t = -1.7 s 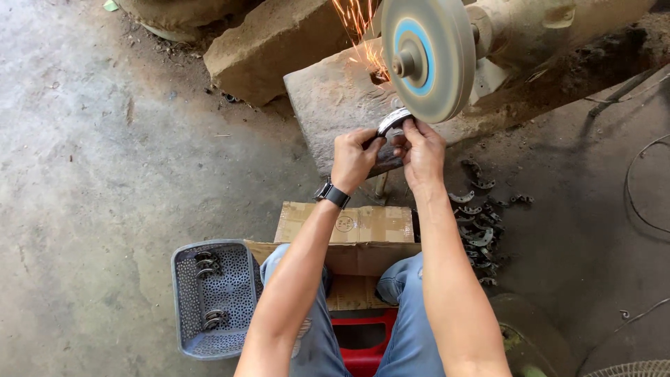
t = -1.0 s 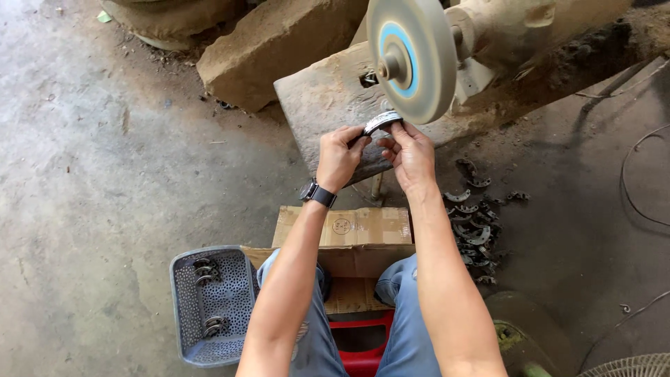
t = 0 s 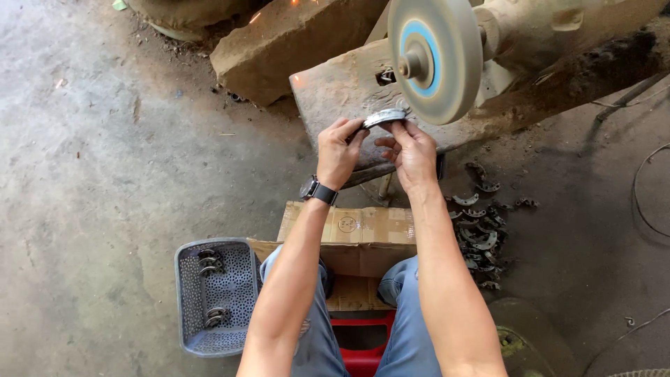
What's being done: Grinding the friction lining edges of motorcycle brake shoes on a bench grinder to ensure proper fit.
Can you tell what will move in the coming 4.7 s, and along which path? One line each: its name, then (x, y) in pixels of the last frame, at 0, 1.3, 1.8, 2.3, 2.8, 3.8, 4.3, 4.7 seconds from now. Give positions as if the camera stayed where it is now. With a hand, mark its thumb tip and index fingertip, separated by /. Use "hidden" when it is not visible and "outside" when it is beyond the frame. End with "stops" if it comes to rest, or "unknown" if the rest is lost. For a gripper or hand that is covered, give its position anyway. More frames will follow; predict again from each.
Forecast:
curved brake shoe with shiny rim: (384, 117) (421, 132) (410, 120) (423, 130) (432, 127) (406, 114) (389, 108) (391, 109)
left hand: (366, 131)/(364, 121) (411, 133)/(408, 129) (396, 138)/(397, 133) (416, 132)/(415, 130) (426, 129)/(426, 126) (391, 138)/(394, 134) (376, 126)/(374, 119) (377, 125)/(374, 118)
right hand: (398, 121)/(390, 117) (440, 119)/(437, 112) (431, 116)/(424, 109) (447, 117)/(440, 114) (458, 111)/(449, 109) (420, 112)/(412, 109) (403, 111)/(396, 110) (405, 112)/(399, 110)

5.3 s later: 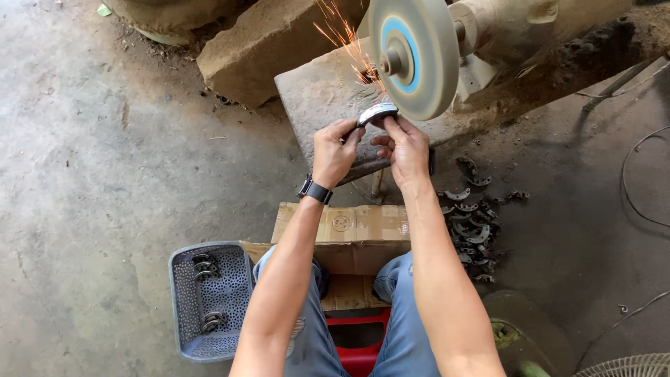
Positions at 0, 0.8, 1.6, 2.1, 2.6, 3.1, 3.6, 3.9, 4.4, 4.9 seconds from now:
curved brake shoe with shiny rim: (377, 113) (405, 123) (394, 121) (400, 122) (393, 117) (300, 167) (169, 238) (201, 256) (204, 255) (180, 286)
left hand: (362, 131)/(361, 123) (390, 124)/(390, 126) (383, 137)/(387, 133) (377, 131)/(382, 117) (374, 132)/(377, 118) (303, 193)/(303, 176) (193, 247)/(188, 240) (211, 255)/(209, 257) (216, 255)/(210, 256) (238, 219)/(240, 207)
right hand: (389, 118)/(383, 114) (420, 129)/(410, 130) (409, 119)/(401, 119) (407, 124)/(402, 117) (404, 121)/(401, 112) (313, 149)/(304, 154) (145, 229)/(144, 218) (123, 253)/(119, 241) (141, 236)/(138, 223) (265, 212)/(268, 202)

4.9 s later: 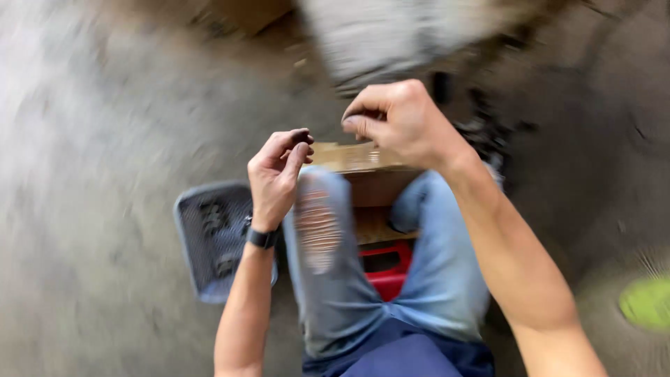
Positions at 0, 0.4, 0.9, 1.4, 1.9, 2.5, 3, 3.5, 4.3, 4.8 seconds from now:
curved dark brake shoe: hidden hidden hidden (486, 150) (484, 105) (431, 64) (416, 53) (419, 54) stops
left hand: (303, 146)/(305, 132) (517, 175)/(527, 163) (544, 153)/(543, 146) (508, 145)/(506, 139) (456, 134)/(468, 105) (420, 76)/(418, 87) (413, 57)/(409, 52) (418, 54)/(416, 46) (419, 58)/(416, 50) (425, 55)/(421, 49)
right hand: (349, 125)/(350, 116) (554, 140)/(550, 145) (474, 164)/(479, 154) (482, 149)/(479, 153) (498, 102)/(485, 97) (439, 69)/(433, 67) (428, 60)/(423, 53) (437, 55)/(430, 50) stops

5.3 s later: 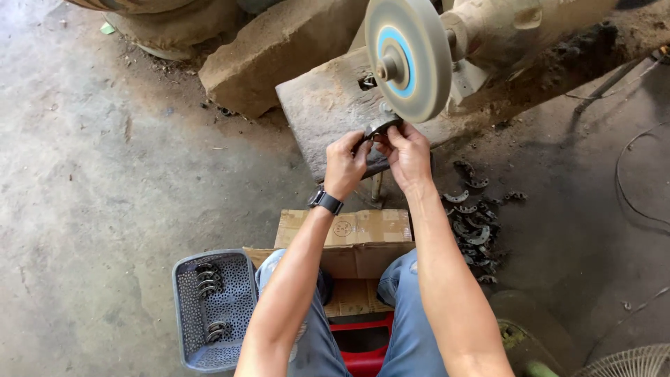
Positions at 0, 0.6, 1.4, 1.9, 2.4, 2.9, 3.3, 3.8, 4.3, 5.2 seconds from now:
curved dark brake shoe: (381, 125) (391, 124) (385, 129) (388, 125) (387, 128) (378, 128) (385, 130) (383, 124) (378, 128) (358, 128)
left hand: (370, 141)/(366, 132) (382, 139)/(379, 134) (372, 148)/(370, 141) (381, 146)/(377, 143) (382, 144)/(379, 138) (365, 146)/(364, 140) (377, 139)/(376, 131) (377, 136)/(373, 129) (368, 145)/(365, 140) (346, 143)/(343, 136)
right hand: (393, 124)/(389, 120) (405, 121)/(400, 114) (394, 130)/(391, 124) (399, 123)/(394, 124) (401, 125)/(397, 122) (390, 129)/(386, 124) (404, 127)/(399, 122) (402, 125)/(397, 120) (391, 129)/(387, 124) (370, 131)/(365, 125)

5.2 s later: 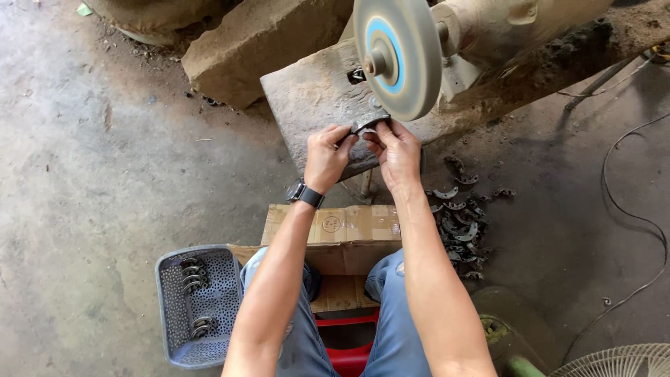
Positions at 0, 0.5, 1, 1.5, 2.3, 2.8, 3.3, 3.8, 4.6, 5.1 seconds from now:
curved dark brake shoe: (367, 121) (387, 125) (407, 123) (407, 123) (411, 127) (414, 127) (403, 124) (385, 120) (420, 121) (392, 117)
left hand: (356, 137)/(353, 129) (371, 135)/(367, 127) (402, 129)/(398, 124) (400, 132)/(397, 126) (405, 135)/(402, 129) (408, 128)/(408, 124) (387, 139)/(386, 128) (373, 136)/(371, 127) (403, 124)/(403, 126) (382, 137)/(380, 139)
right hand: (379, 125)/(374, 118) (398, 126)/(393, 120) (429, 119)/(422, 114) (428, 120)/(419, 115) (433, 118)/(428, 114) (436, 117)/(430, 113) (417, 128)/(413, 121) (402, 119)/(398, 111) (433, 125)/(424, 122) (408, 117)/(400, 116)

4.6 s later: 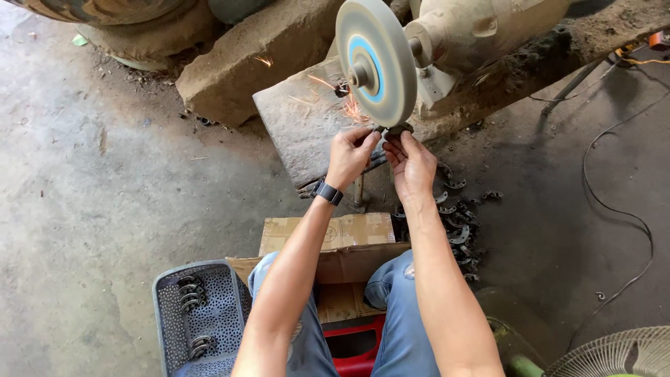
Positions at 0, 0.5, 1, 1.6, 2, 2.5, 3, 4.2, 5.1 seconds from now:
curved dark brake shoe: (394, 130) (368, 128) (385, 131) (368, 134) (360, 132) (356, 129) (331, 143) (191, 286) (111, 344)
left hand: (378, 134)/(378, 136) (359, 147)/(358, 150) (369, 138)/(372, 128) (354, 148)/(353, 142) (353, 146)/(349, 143) (351, 141)/(348, 136) (323, 163)/(321, 154) (204, 283)/(203, 286) (226, 248)/(225, 234)
right hand: (407, 134)/(399, 131) (383, 127)/(376, 127) (397, 133)/(392, 127) (382, 133)/(376, 129) (379, 132)/(372, 130) (379, 128)/(372, 126) (349, 133)/(342, 133) (120, 273)/(115, 259) (232, 255)/(229, 241)

